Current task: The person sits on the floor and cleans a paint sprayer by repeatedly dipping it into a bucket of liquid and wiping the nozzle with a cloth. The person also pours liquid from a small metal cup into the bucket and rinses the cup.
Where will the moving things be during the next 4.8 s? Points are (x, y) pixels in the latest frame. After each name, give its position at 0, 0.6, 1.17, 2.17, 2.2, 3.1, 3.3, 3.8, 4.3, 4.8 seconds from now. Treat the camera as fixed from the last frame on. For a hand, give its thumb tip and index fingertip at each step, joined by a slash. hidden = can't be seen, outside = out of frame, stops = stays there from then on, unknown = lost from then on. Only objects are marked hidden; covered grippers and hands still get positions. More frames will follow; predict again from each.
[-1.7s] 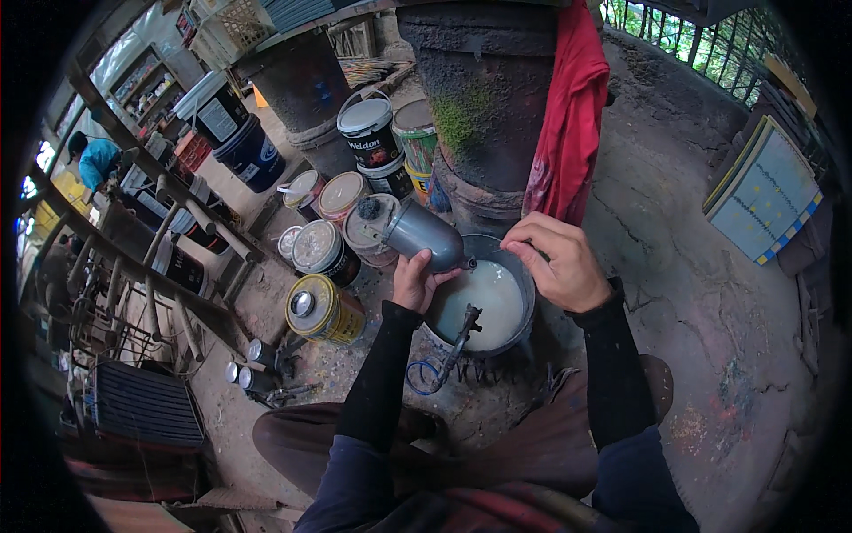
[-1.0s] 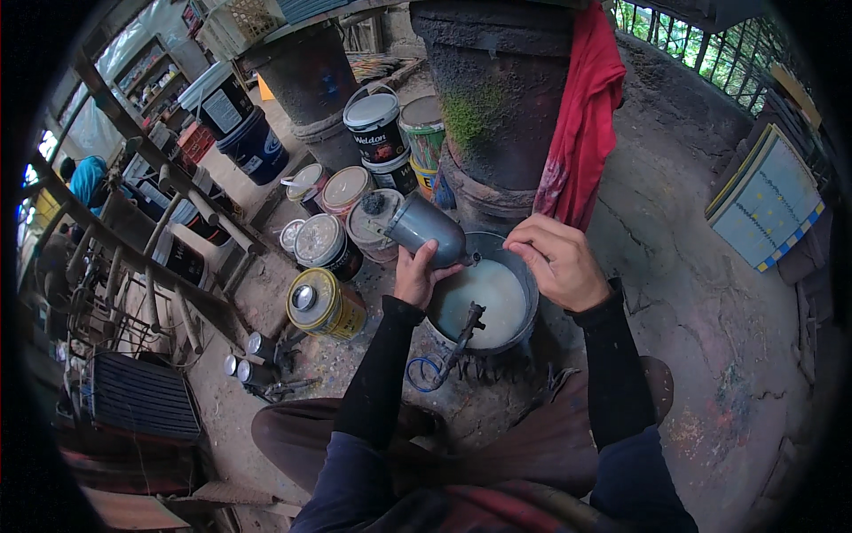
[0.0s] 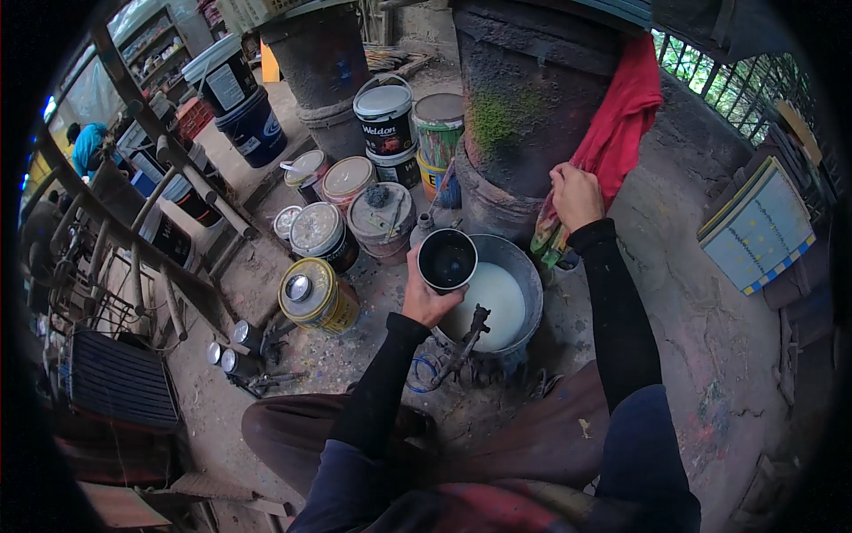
metal spray gun paint cup: (447, 260) (470, 269) (458, 276) (477, 277) (467, 276) (467, 283) (473, 285) stops
steel wool scrubber: (377, 196) (377, 196) (376, 195) hidden hidden (483, 283) (497, 296) (502, 297) (516, 282) (497, 269)
left hand: (465, 288)/(432, 241) (470, 300)/(447, 251) (474, 295)/(445, 257) (481, 299)/(453, 257) (479, 300)/(452, 259) (473, 305)/(460, 261) (473, 304)/(463, 264) stops
right hand: (553, 174)/(555, 174) (555, 171)/(564, 176) (374, 197)/(373, 187) (510, 298)/(507, 286) (509, 302)/(507, 291) (473, 274)/(469, 274) (483, 305)/(479, 283) (499, 312)/(490, 292) (502, 294)/(515, 272) (487, 273)/(491, 252)

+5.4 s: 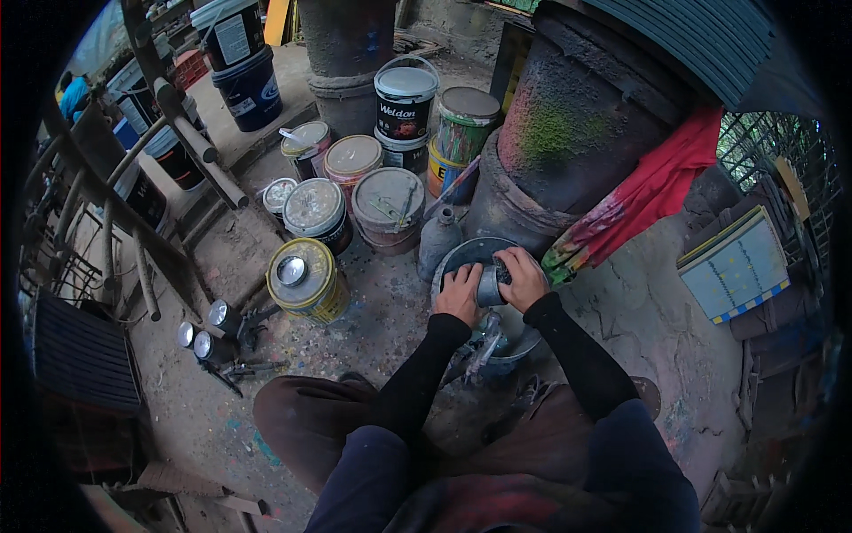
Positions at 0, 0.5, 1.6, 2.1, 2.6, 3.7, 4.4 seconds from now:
metal spray gun paint cup: (487, 285) (484, 283) (485, 277) (482, 281) (481, 278) (485, 284) (502, 275)
left hand: (479, 305)/(477, 264) (481, 307)/(475, 263) (483, 300)/(476, 257) (483, 304)/(478, 259) (481, 303)/(476, 258) (480, 306)/(479, 262) (492, 299)/(510, 250)
right hand: (499, 277)/(501, 254) (497, 275)/(497, 256) (505, 264)/(508, 268) (497, 274)/(493, 266) (506, 298)/(496, 287) (499, 271)/(500, 274) (499, 308)/(503, 290)

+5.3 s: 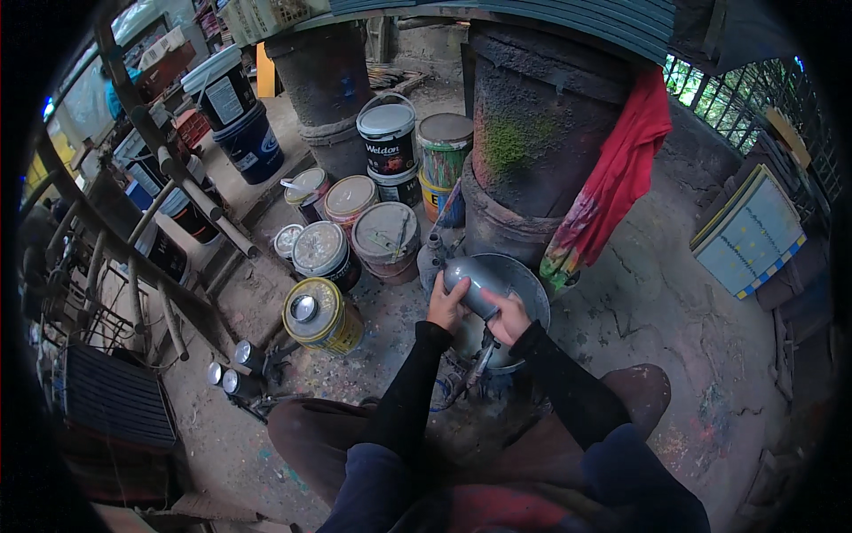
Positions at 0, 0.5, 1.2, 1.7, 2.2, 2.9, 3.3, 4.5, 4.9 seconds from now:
metal spray gun paint cup: (475, 286) (466, 278) (470, 280) (489, 286) (489, 281) (476, 268) (470, 273) (461, 265) (490, 287)
steel wool scrubber: hidden hidden hidden hidden hidden hidden (514, 302) (513, 297) (512, 273)
left hand: (464, 277)/(461, 266) (446, 253)/(456, 252) (454, 252)/(454, 257) (472, 263)/(471, 263) (476, 272)/(474, 262) (453, 256)/(446, 250) (459, 260)/(453, 261) (465, 261)/(437, 246) (476, 261)/(468, 254)
right hand: (484, 292)/(474, 283) (473, 327)/(469, 295) (486, 334)/(479, 311) (487, 331)/(479, 301) (478, 323)/(477, 293) (504, 324)/(507, 317) (509, 297)/(516, 288) (512, 310)/(507, 293) (517, 257)/(512, 258)

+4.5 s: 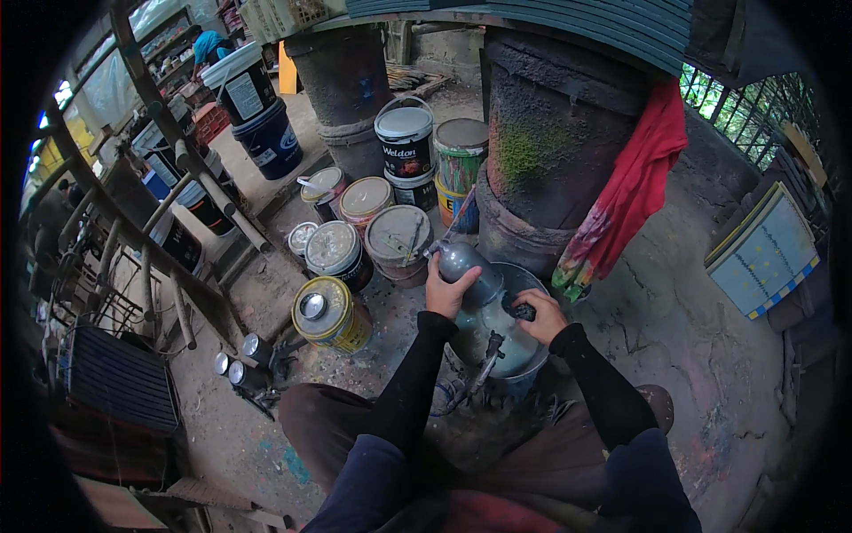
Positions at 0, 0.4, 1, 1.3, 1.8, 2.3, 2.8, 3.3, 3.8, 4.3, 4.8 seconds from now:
metal spray gun paint cup: (470, 273) (497, 297) (510, 308) (506, 304) (499, 292) (510, 290) (520, 310) (479, 280) (482, 284) (480, 287) (504, 291)
steel wool scrubber: (520, 308) (519, 284) hidden hidden hidden (521, 247) (528, 262) (522, 265) (514, 267) (506, 271) (518, 254)
left hand: (474, 269)/(447, 253) (484, 271)/(477, 262) (503, 278)/(501, 275) (487, 273)/(491, 276) (469, 262)/(481, 259) (497, 271)/(494, 259) (514, 279)/(512, 270) (480, 269)/(474, 259) (465, 259)/(466, 249) (458, 266)/(467, 253) (487, 275)/(485, 259)
right hand: (518, 320)/(515, 303) (526, 268)/(521, 269) (520, 254)/(524, 260) (506, 259)/(513, 258) (513, 257)/(513, 257) (522, 245)/(521, 240) (533, 245)/(517, 251) (491, 278)/(494, 264) (513, 266)/(508, 264) (502, 271)/(502, 258) (522, 259)/(522, 254)

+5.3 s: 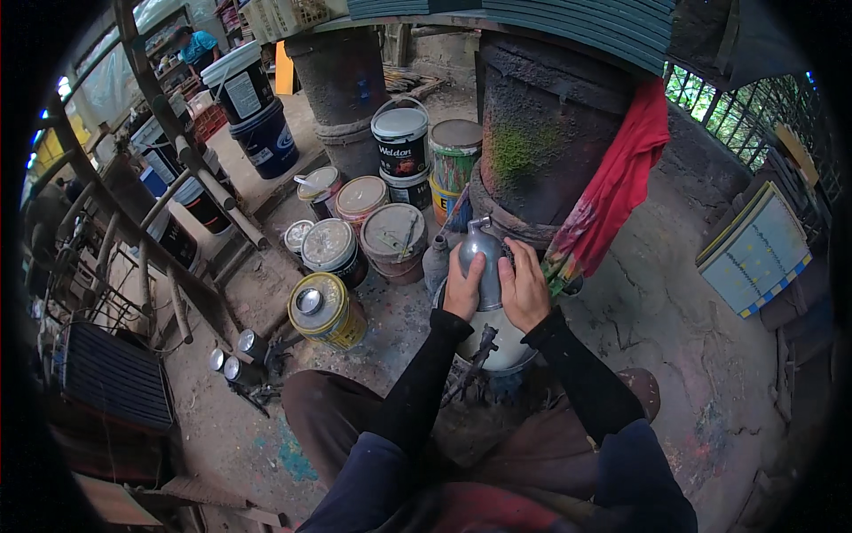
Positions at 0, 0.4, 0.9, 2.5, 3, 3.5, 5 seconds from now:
metal spray gun paint cup: (483, 269) (487, 267) (497, 277) (493, 289) (498, 281) (494, 280) (476, 263)
left hand: (484, 255)/(471, 239) (481, 252)/(468, 229) (503, 269)/(490, 254) (480, 264)/(483, 259) (467, 251)/(486, 251) (464, 253)/(470, 251) (444, 249)/(476, 248)
right hand: (505, 261)/(511, 240) (511, 260)/(514, 250) (513, 256)/(515, 250) (501, 275)/(504, 268) (526, 257)/(518, 264) (506, 275)/(509, 268) (481, 303)/(486, 281)

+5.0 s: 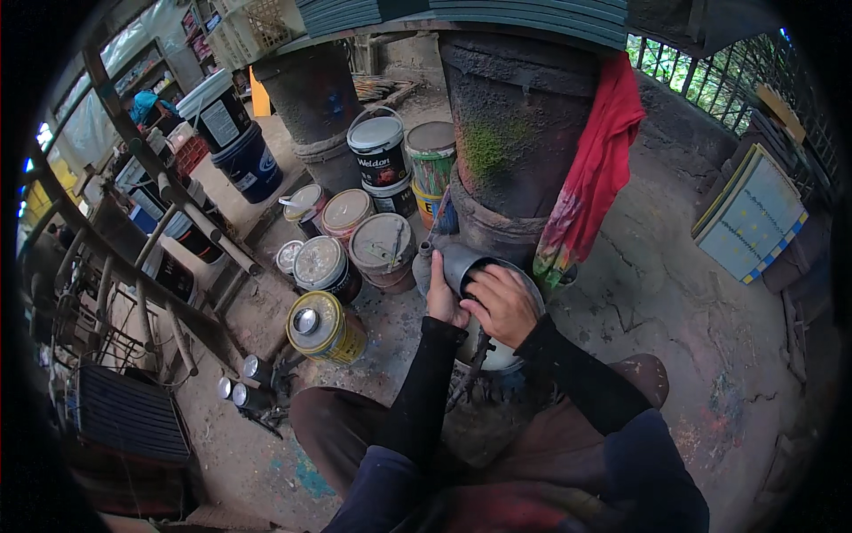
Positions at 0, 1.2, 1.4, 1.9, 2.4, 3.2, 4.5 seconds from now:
metal spray gun paint cup: (462, 266) (483, 273) (488, 282) (481, 285) (449, 279) (431, 287) (452, 272)
left hand: (428, 256)/(460, 252) (451, 253)/(469, 255) (460, 255)/(476, 256) (448, 267)/(467, 262) (430, 259)/(438, 255) (397, 268)/(430, 265) (443, 256)/(426, 251)
right hand: (469, 307)/(471, 285) (467, 312)/(464, 282) (478, 326)/(475, 293) (477, 317)/(462, 287) (482, 322)/(469, 301) (497, 331)/(500, 327) (491, 312)/(481, 294)

